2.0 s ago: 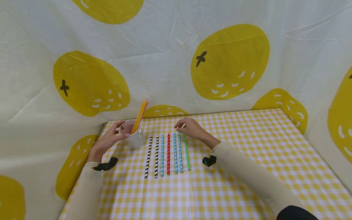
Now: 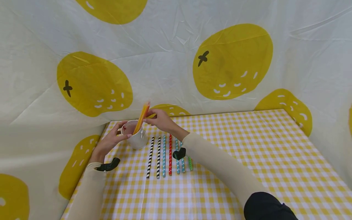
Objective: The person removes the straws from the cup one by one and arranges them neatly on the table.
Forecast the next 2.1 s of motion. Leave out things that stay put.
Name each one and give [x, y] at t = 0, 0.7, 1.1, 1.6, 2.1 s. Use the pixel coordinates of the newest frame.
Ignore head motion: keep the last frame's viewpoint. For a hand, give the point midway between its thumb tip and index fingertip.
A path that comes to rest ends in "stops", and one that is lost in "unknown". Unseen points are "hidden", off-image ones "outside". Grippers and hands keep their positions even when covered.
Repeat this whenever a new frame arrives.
red-orange plastic straw: [142, 118] [143, 118] [145, 114] [155, 105] [170, 96]
right hand: [146, 119] [145, 122] [147, 115] [158, 104] [176, 92]

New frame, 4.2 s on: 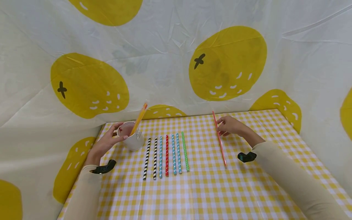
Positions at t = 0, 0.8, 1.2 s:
red-orange plastic straw: [219, 138] [219, 146] [220, 146]
right hand: [220, 126] [221, 136] [222, 134]

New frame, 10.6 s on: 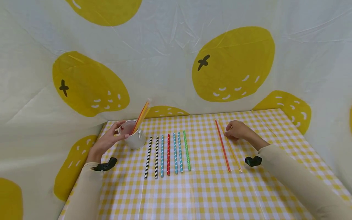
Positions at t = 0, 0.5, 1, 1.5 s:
right hand: [230, 133] [230, 133] [229, 131] [216, 120]

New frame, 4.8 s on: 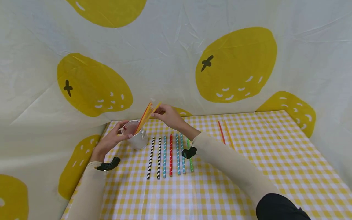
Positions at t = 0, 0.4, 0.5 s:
yellow plastic straw: [149, 117] [156, 113] [159, 111]
right hand: [155, 115] [165, 108] [167, 106]

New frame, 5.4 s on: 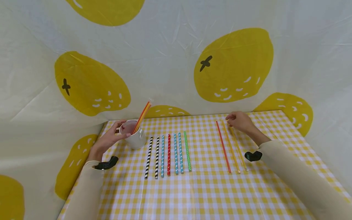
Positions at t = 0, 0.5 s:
right hand: [231, 121] [216, 116]

